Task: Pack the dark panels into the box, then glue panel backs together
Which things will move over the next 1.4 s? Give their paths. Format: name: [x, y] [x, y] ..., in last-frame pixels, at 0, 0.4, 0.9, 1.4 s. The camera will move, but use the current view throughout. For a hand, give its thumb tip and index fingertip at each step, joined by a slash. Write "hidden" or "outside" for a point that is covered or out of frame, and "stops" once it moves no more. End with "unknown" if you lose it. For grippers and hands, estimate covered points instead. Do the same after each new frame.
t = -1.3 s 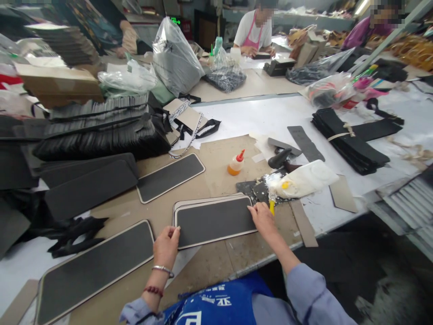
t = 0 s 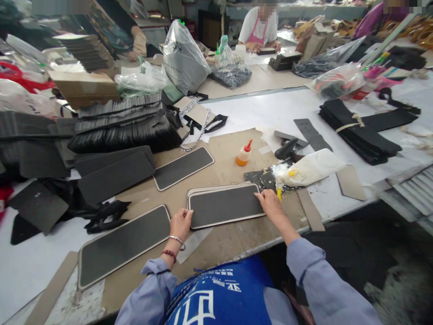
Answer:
left hand: [191, 211]/[191, 217] [205, 208]/[200, 202] [217, 208]/[213, 194] [197, 213]/[189, 204]
right hand: [256, 194]/[261, 199] [257, 195]/[260, 198] [233, 203]/[235, 186] [261, 201]/[260, 195]

